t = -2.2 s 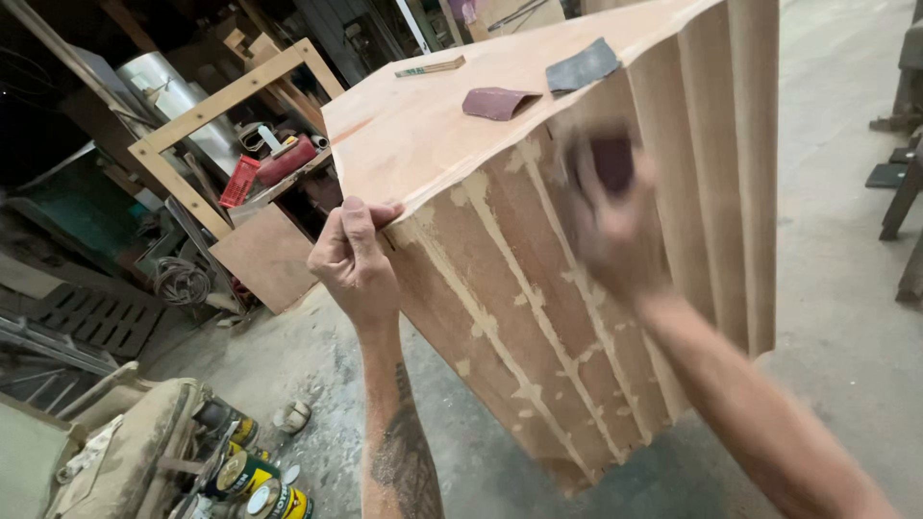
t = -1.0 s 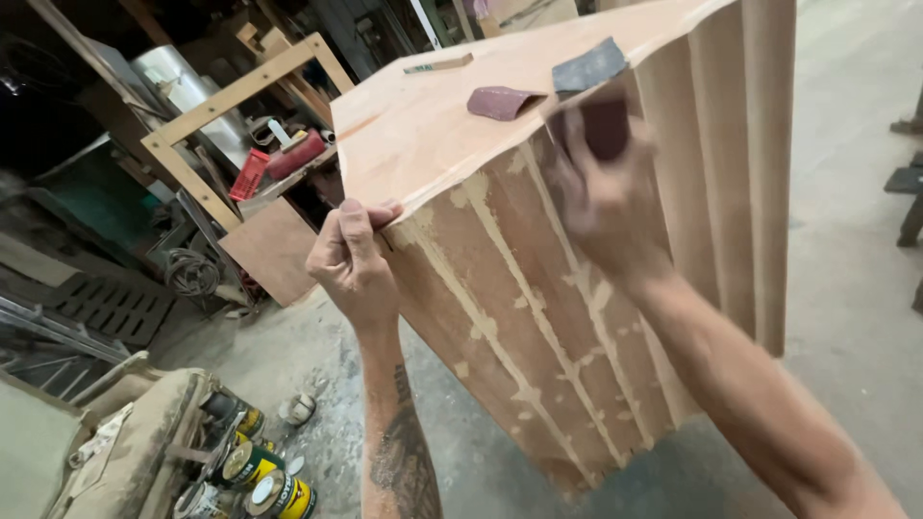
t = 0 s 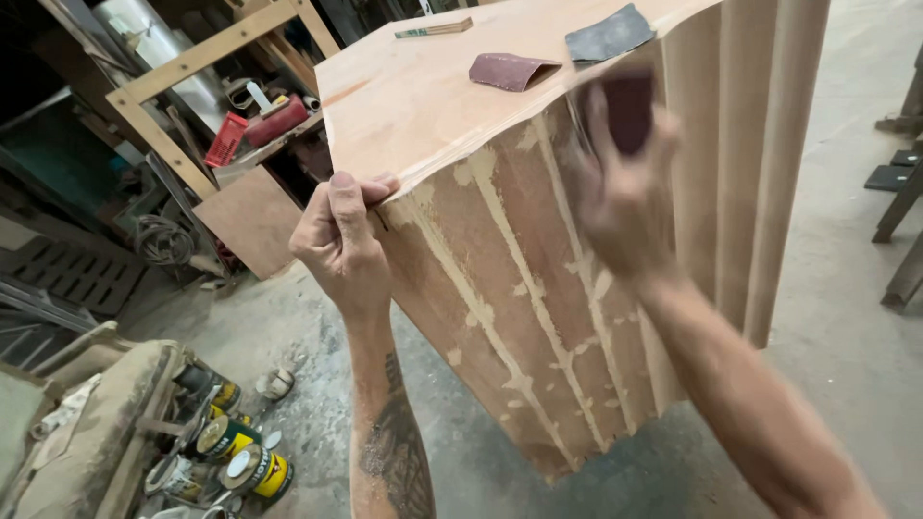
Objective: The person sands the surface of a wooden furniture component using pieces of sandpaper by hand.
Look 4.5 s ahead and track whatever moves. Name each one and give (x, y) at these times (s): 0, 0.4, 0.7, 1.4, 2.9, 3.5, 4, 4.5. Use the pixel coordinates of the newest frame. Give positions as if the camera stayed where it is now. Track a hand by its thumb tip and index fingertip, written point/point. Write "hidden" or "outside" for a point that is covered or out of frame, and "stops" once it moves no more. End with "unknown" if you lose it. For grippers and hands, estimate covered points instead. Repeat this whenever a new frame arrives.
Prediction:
dark maroon folded sandpaper sheet: (620, 108) (607, 82) (626, 225) (617, 97) (639, 175) (642, 241) (630, 189) (649, 361)
left hand: (337, 180)/(383, 191) (341, 174)/(386, 197) (341, 176)/(386, 198) (357, 187)/(385, 204) (366, 187)/(400, 197) (363, 188)/(395, 200) (364, 193)/(393, 200) (357, 194)/(389, 202)
right hand: (580, 146)/(603, 91) (573, 128)/(580, 72) (602, 250)/(607, 210) (581, 143)/(606, 85) (614, 212)/(615, 173) (607, 256)/(613, 216) (613, 221)/(616, 180) (632, 370)/(640, 350)

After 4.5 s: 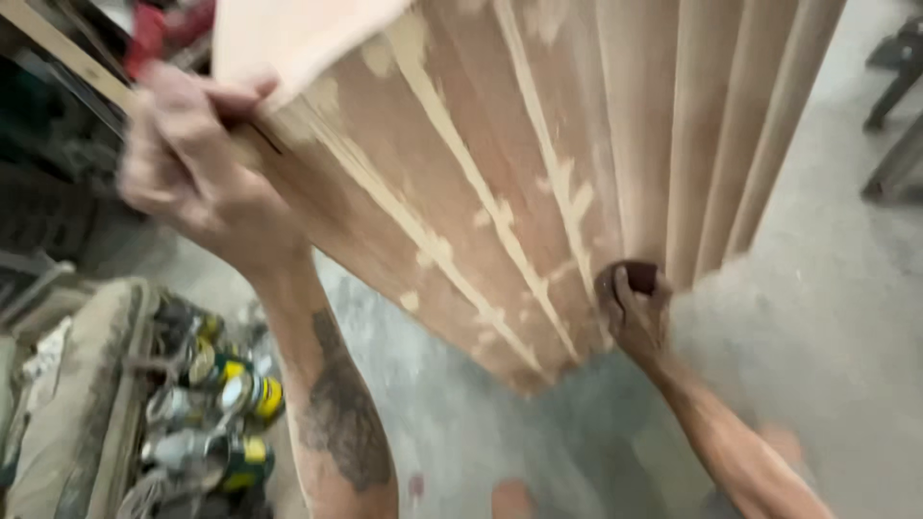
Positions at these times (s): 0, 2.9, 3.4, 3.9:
dark maroon folded sandpaper sheet: (630, 281) (609, 56) outside outside
left hand: (159, 91)/(252, 106) (132, 86)/(237, 115) (150, 96)/(238, 111) (184, 81)/(258, 98)
right hand: (611, 291)/(621, 271) (576, 74)/(560, 17) (566, 20)/outside (576, 9)/outside

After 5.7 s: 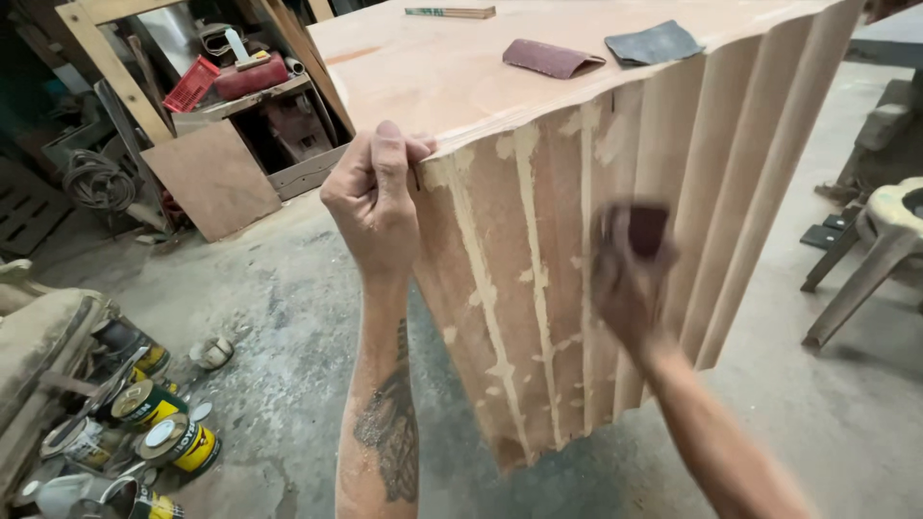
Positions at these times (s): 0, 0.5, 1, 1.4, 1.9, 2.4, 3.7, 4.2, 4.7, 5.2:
dark maroon folded sandpaper sheet: (637, 231) (626, 324) (642, 260) (669, 118) (674, 74) (691, 63) hidden hidden (654, 442) (666, 382)
left hand: (388, 133)/(424, 155) (394, 130)/(430, 153) (426, 128)/(452, 149) (425, 109)/(455, 150) (424, 107)/(460, 149) (418, 109)/(454, 141) (725, 146)/(752, 82) (744, 263)/(762, 238) (685, 321)/(698, 251) (679, 362)/(668, 361)
right hand: (611, 235)/(627, 201) (615, 334)/(611, 307) (659, 266)/(612, 239) (640, 165)/(653, 125) (628, 128)/(651, 80) (639, 102)/(678, 42) unknown

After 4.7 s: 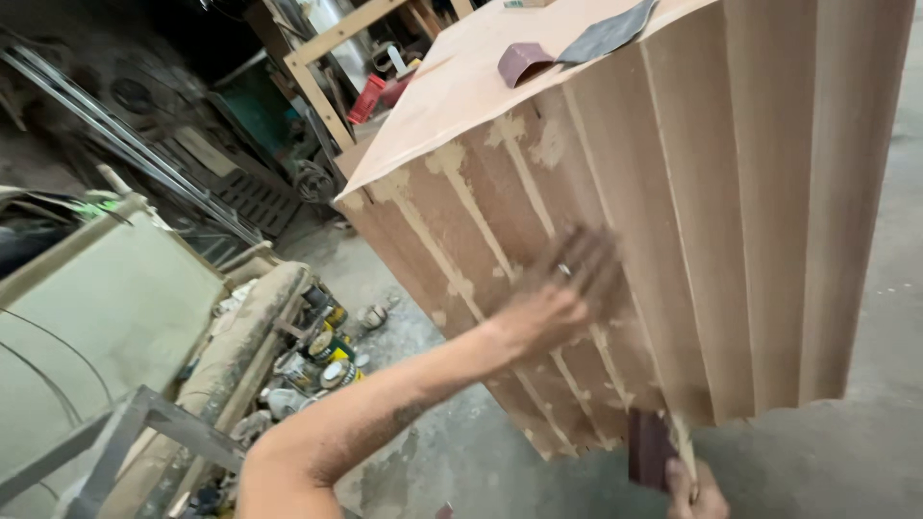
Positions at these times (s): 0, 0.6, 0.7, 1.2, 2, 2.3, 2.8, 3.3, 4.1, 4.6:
dark maroon folded sandpaper sheet: (653, 448) (583, 379) (562, 357) (528, 276) (517, 113) (533, 146) (514, 98) (506, 166) (517, 134) (533, 206)
left hand: (620, 323)/(626, 254) (569, 359)/(568, 358) (551, 336)/(546, 336) (512, 244)/(524, 221) (401, 166)/(380, 179) (405, 173)/(390, 177) (406, 163)/(388, 179) (398, 162)/(379, 177) stops
right hand: (676, 459)/(670, 468) (621, 377)/(614, 363) (588, 363)/(614, 326) (508, 296)/(528, 251) (502, 141)/(500, 91) (496, 167)/(511, 122) (506, 127)/(491, 81) (497, 175)/(483, 146) (486, 154)/(508, 106) (525, 211)/(507, 176)

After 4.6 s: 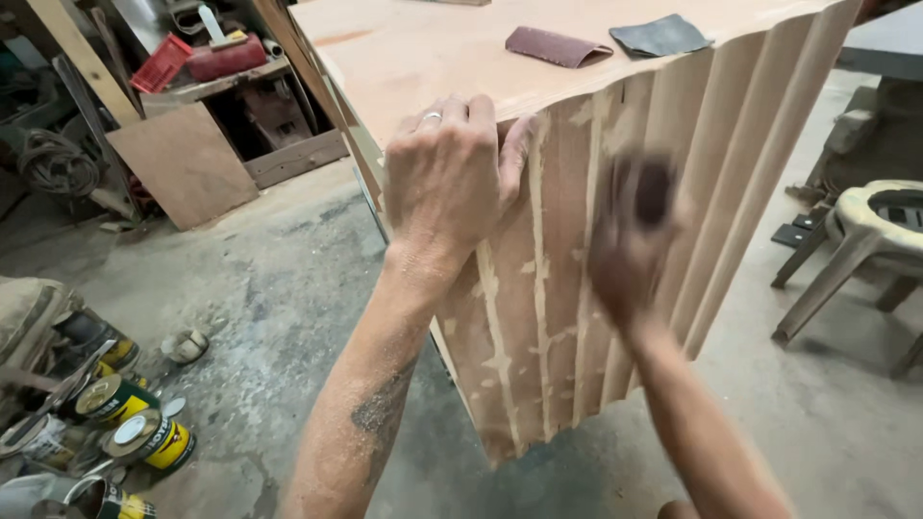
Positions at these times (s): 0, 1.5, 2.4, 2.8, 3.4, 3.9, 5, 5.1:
dark maroon folded sandpaper sheet: (645, 190) (651, 301) (787, 343) (878, 143) (794, 154) (800, 13) (805, 16) outside
left hand: (534, 117)/(478, 136) (577, 106)/(520, 119) (747, 68)/(759, 16) (783, 52)/outside (826, 112)/(777, 130) (847, 46)/(822, 9) (804, 18)/outside outside
right hand: (619, 196)/(623, 155) (649, 292)/(644, 269) (828, 344)/(788, 347) outside (808, 153)/(822, 191) outside outside outside

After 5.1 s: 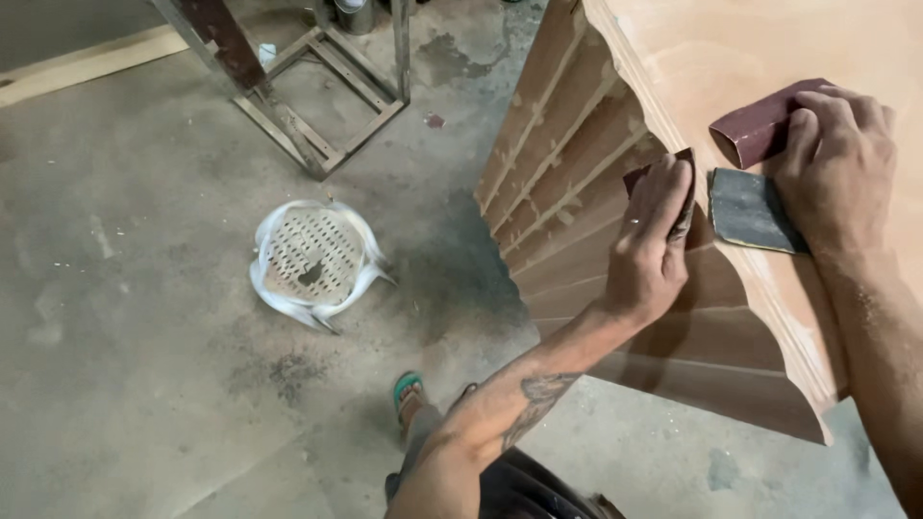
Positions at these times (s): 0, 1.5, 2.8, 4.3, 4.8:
dark maroon folded sandpaper sheet: (663, 187) (620, 211) (622, 195) (559, 241) (600, 225)
left hand: (669, 219)/(675, 176) (610, 255)/(616, 212) (623, 231)/(632, 177) (570, 274)/(572, 246) (615, 262)/(617, 204)
right hand: (807, 112)/(796, 97) (797, 117)/(801, 147) (783, 119)/(787, 132) unknown

